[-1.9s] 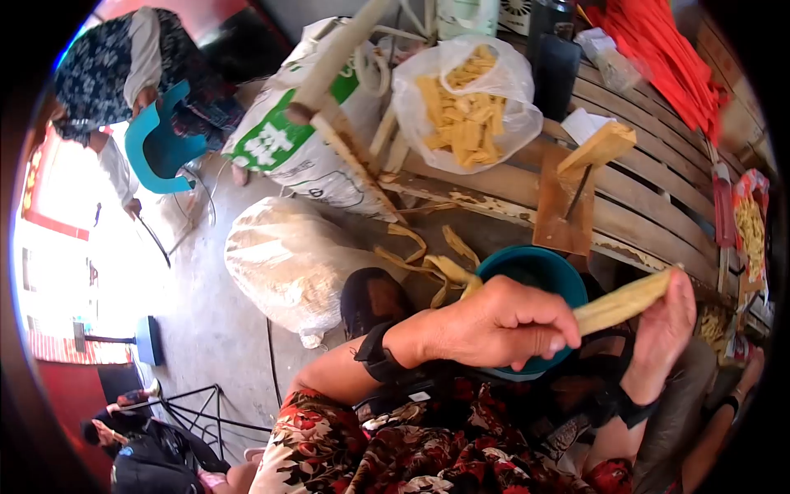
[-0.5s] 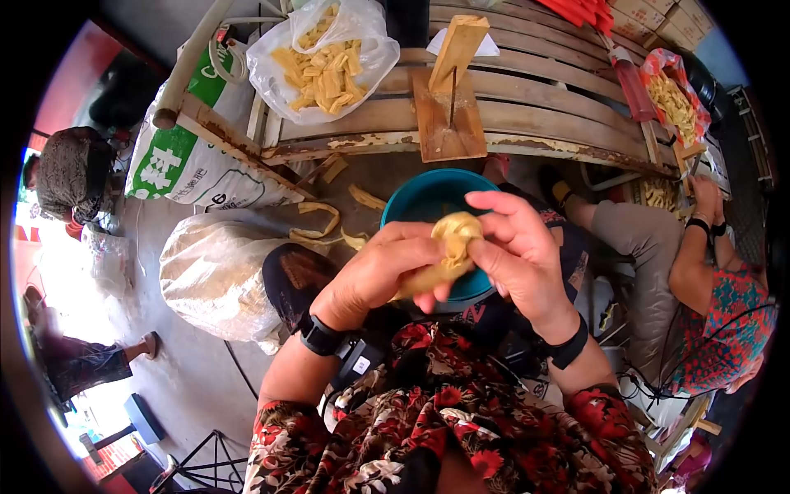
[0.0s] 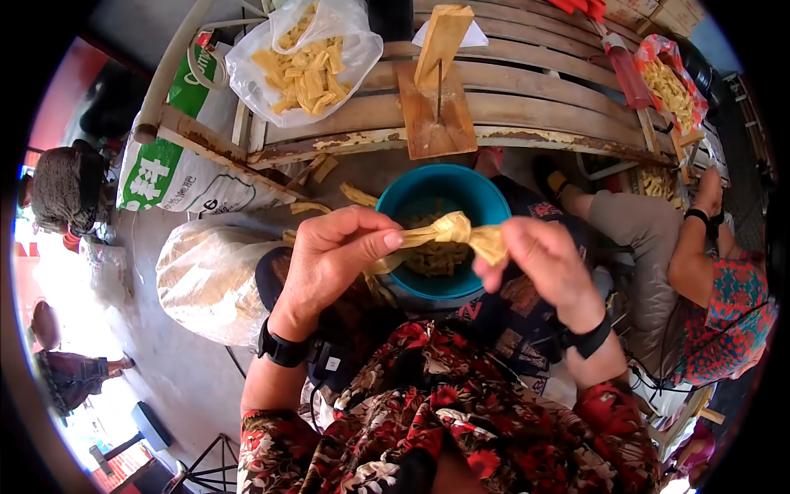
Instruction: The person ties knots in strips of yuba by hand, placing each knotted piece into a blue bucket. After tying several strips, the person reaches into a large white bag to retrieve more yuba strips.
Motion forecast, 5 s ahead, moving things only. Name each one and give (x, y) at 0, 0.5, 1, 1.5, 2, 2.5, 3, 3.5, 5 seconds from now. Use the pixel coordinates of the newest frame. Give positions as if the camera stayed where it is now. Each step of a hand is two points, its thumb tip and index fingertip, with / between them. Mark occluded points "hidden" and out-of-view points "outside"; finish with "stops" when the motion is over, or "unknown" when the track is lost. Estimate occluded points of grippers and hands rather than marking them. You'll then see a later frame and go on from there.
long yellow yuba strip: (434, 231) (436, 199) (409, 110) (465, 208) (470, 257) (455, 253) (460, 234) (464, 240) (448, 285)
left hand: (397, 238)/(396, 234) (411, 197)/(406, 186) (404, 105)/(396, 111) (442, 208)/(441, 225) (465, 229)/(468, 209) (438, 218)/(448, 196) (472, 242)/(463, 252) (436, 251)/(432, 237) (451, 300)/(440, 286)
right hand: (510, 228)/(481, 248) (470, 202)/(473, 231) (472, 108)/(488, 123) (543, 171)/(521, 174) (482, 212)/(479, 198) (485, 243)/(468, 200) (490, 241)/(492, 251) (490, 216)/(465, 241) (447, 285)/(455, 315)

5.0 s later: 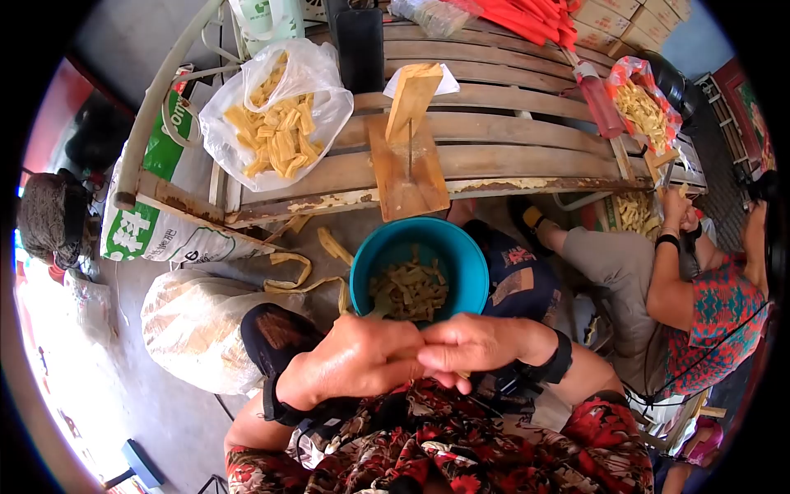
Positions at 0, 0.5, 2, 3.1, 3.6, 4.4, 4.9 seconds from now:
long yellow yuba strip: (422, 354) (425, 220) (426, 316) (417, 304) (421, 292) (430, 301) (435, 309)
left hand: (425, 368)/(415, 356) (406, 240)/(392, 238) (422, 284)/(423, 279) (405, 280)/(408, 264) (430, 311)/(418, 303) (396, 319)/(394, 303) (414, 331)/(416, 288)
right hand: (421, 356)/(431, 378) (475, 196)/(466, 180) (445, 316)/(431, 309) (439, 301)/(420, 264) (444, 295)/(447, 300) (459, 296)/(446, 337) (456, 298)/(455, 327)

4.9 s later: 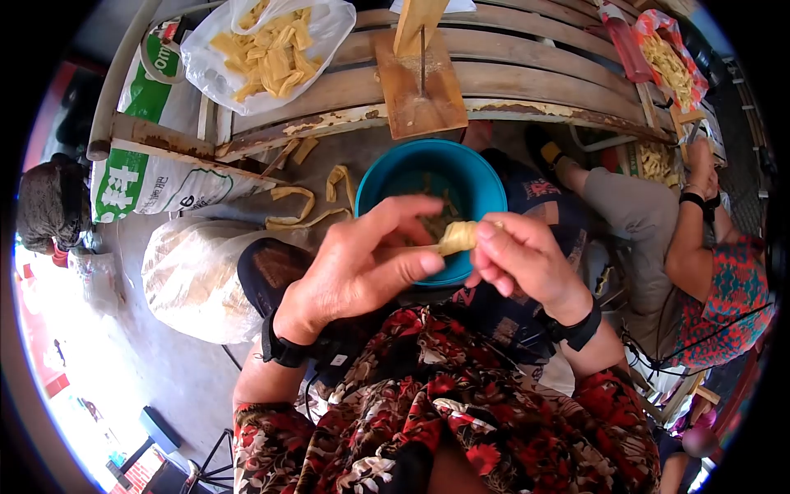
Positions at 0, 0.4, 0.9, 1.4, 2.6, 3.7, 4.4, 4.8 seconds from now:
long yellow yuba strip: (457, 237) (475, 255) (459, 200) (424, 74) (462, 242) (467, 226) (419, 157) (384, 79)
left hand: (431, 263)/(433, 211) (457, 264)/(463, 255) (428, 210)/(431, 192) (406, 73)/(391, 82) (462, 217)/(464, 188) (417, 238)/(419, 230) (378, 156)/(375, 154) (375, 81)/(364, 92)
right hand: (484, 223)/(480, 260) (508, 238)/(500, 282) (485, 196)/(479, 197) (448, 74)/(459, 83) (477, 207)/(463, 219) (526, 217)/(512, 246) (461, 168)/(471, 199) (460, 81)/(470, 87)

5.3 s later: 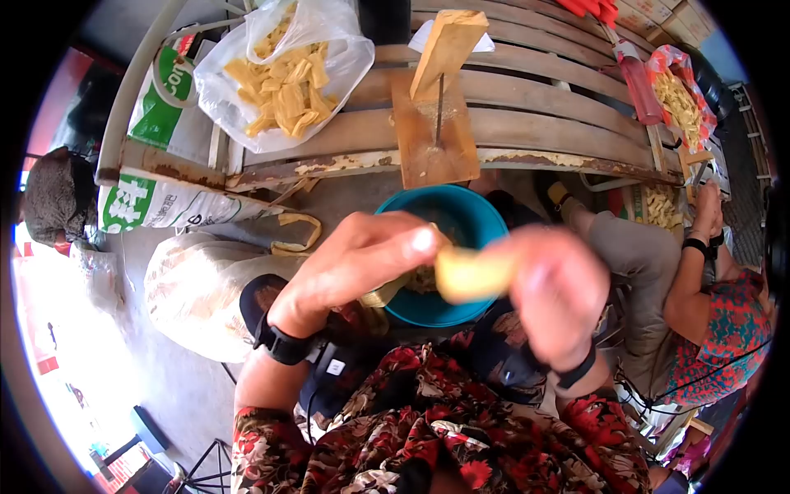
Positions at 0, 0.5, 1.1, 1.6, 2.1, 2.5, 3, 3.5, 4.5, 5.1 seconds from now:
long yellow yuba strip: (459, 272) (458, 293) (451, 290) (458, 273) (444, 239) (407, 126) (477, 237) (459, 303) (464, 273) (443, 304)
left hand: (437, 238)/(435, 255) (449, 269)/(454, 252) (444, 282)/(468, 290) (417, 279)/(416, 267) (418, 240)/(414, 223) (407, 128)/(390, 131) (430, 258)/(433, 264) (462, 296)/(465, 265) (468, 290)/(462, 291) (420, 298)/(417, 287)
right hand: (514, 270)/(491, 255) (478, 256)/(481, 243) (485, 282)/(481, 234) (512, 274)/(493, 300) (474, 242)/(474, 272) (466, 131)/(480, 139) (564, 220)/(522, 216) (480, 278)/(465, 288) (465, 293)/(473, 306) (457, 307)/(460, 329)

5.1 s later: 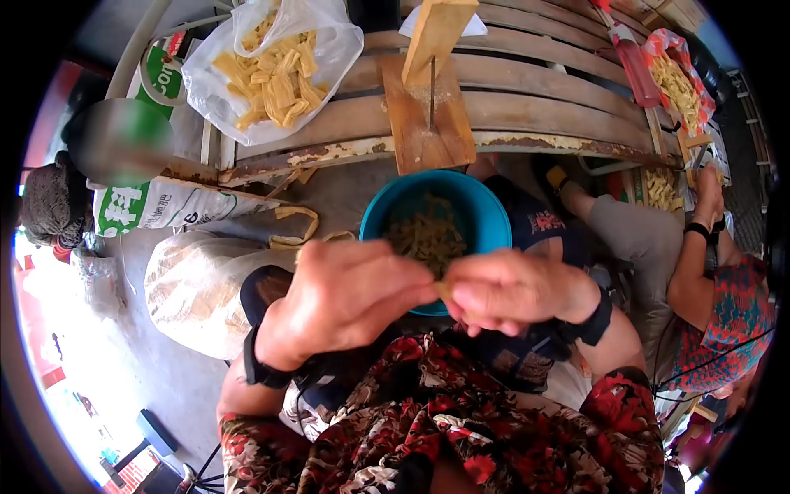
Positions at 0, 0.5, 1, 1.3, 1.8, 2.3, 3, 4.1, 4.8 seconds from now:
long yellow yuba strip: (442, 291) (432, 113) (474, 211) (418, 381) (434, 341) (412, 337) (440, 331) (421, 373) (450, 292)
left hand: (417, 286)/(413, 275) (408, 108)/(395, 110) (410, 288)/(428, 240) (408, 335)/(405, 321) (408, 338)/(407, 308) (390, 314)/(391, 283) (405, 347)/(409, 314) (395, 373)/(390, 360) (439, 337)/(458, 306)
right hand: (457, 294)/(461, 318) (456, 109)/(466, 117) (574, 139)/(552, 133) (440, 386)/(440, 364) (446, 297)/(442, 278) (437, 337)/(406, 269) (502, 314)/(494, 346) (451, 385)/(459, 385) (448, 316)/(432, 299)

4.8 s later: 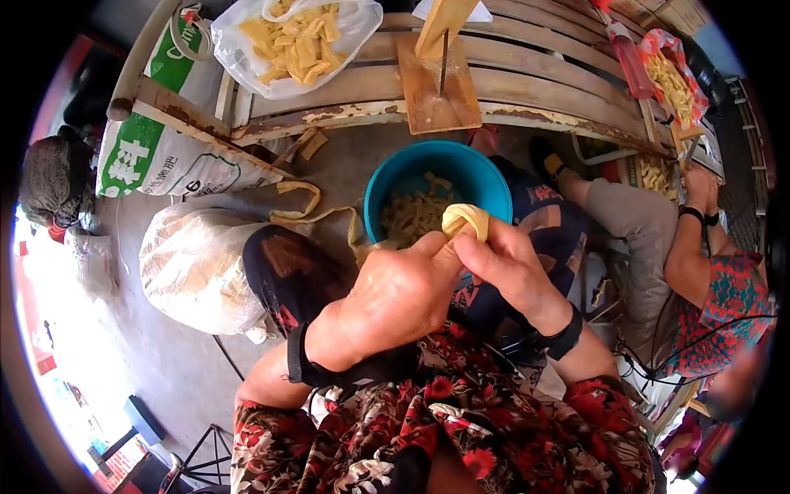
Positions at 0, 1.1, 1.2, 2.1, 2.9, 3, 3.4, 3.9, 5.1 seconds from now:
long yellow yuba strip: (464, 222) (419, 291) (414, 298) (439, 260) (447, 77) (424, 78) (357, 200) (419, 211) (529, 267)
left hand: (452, 273)/(471, 239) (405, 284)/(406, 260) (402, 296)/(408, 270) (448, 233)/(451, 263) (434, 73)/(418, 85) (422, 73)/(405, 85) (401, 233)/(387, 224) (413, 215)/(412, 213) (469, 318)/(474, 305)
right hand: (464, 239)/(446, 231) (421, 314)/(425, 309) (417, 318)/(424, 313) (467, 268)/(484, 259) (465, 76)/(475, 89) (475, 87)/(487, 97) (459, 178)/(473, 191) (422, 227)/(417, 202) (589, 244)/(569, 250)

